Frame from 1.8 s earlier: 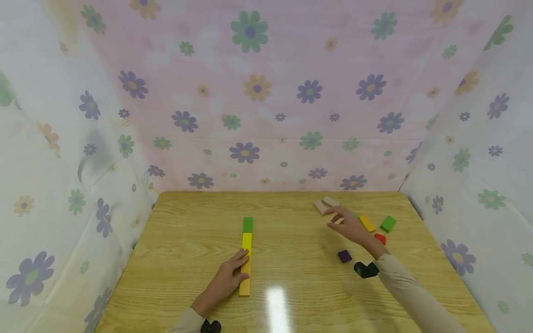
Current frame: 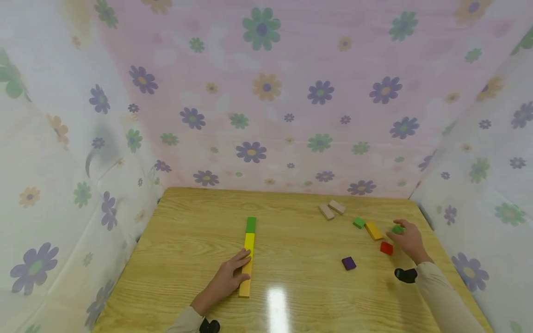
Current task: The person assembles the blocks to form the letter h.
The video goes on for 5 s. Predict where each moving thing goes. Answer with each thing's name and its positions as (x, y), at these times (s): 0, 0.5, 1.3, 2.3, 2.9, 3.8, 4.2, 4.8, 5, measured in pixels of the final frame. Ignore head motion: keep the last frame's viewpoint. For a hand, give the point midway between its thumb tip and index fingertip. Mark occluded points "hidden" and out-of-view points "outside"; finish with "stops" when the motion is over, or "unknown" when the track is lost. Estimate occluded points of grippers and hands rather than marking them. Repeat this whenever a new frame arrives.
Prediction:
green rectangular block: (398, 230) (396, 232) (394, 236) (364, 221) (344, 217) (326, 214) (317, 213) (305, 212) (302, 210)
right hand: (397, 228) (399, 233) (398, 237) (370, 223) (350, 218) (331, 217) (323, 216) (311, 214) (307, 213)

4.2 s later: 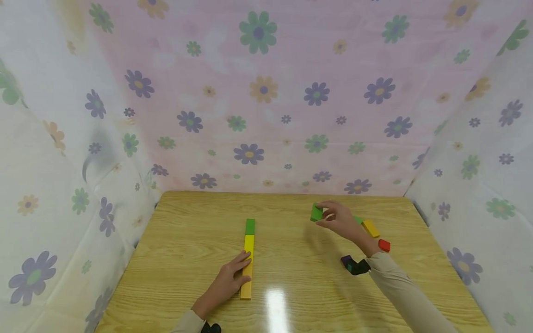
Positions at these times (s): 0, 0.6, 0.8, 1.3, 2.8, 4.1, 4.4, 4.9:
green rectangular block: (316, 213) (304, 212) (301, 210) (293, 209) (271, 209) (258, 211) (254, 214) (251, 214)
right hand: (321, 215) (310, 214) (305, 213) (298, 211) (275, 210) (261, 213) (258, 215) (254, 213)

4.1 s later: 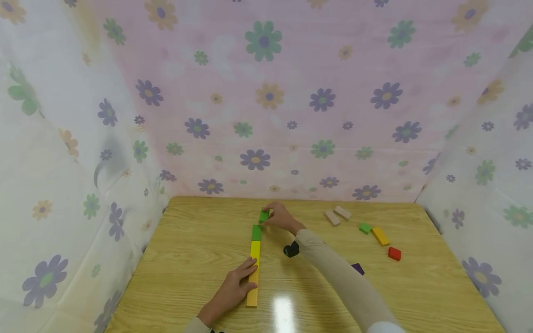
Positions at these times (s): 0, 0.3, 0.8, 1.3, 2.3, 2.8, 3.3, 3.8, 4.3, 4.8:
right hand: (267, 219) (264, 220) (260, 219) (261, 220) (261, 221) (268, 218) (277, 215) (287, 215) (294, 215) (300, 216)

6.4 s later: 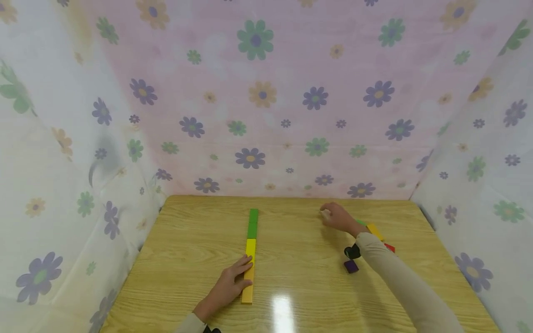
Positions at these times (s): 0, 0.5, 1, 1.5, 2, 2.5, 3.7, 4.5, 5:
plain wooden block: (326, 215) (326, 214) (323, 214) (321, 217) (321, 219) (322, 225) (312, 242) (307, 251) (304, 257)
right hand: (326, 216) (328, 217) (325, 215) (324, 219) (325, 219) (324, 225) (315, 243) (309, 252) (304, 258)

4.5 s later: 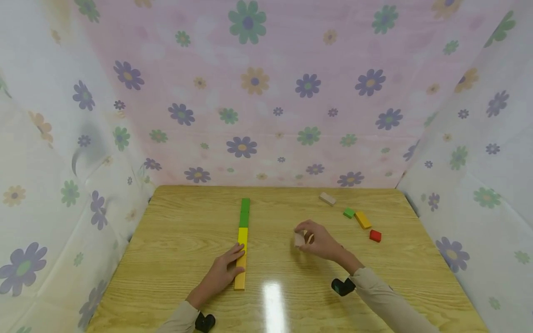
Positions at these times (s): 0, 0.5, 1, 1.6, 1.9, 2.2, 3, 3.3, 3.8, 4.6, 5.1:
plain wooden block: (299, 240) (296, 245) (291, 252) (287, 262) (286, 266) (284, 272) (285, 280) stops
right hand: (300, 240) (296, 246) (292, 253) (289, 264) (288, 269) (286, 274) (285, 282) stops

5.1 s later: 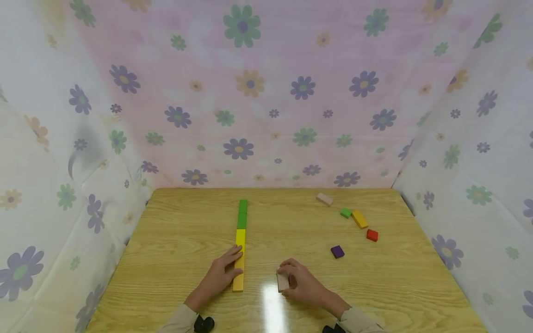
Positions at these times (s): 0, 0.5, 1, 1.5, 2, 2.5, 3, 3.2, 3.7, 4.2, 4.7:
right hand: (284, 283) (284, 284) (284, 282) (292, 271) (303, 258) (312, 248) (318, 239) (321, 234) (327, 222) (327, 211) (331, 205)

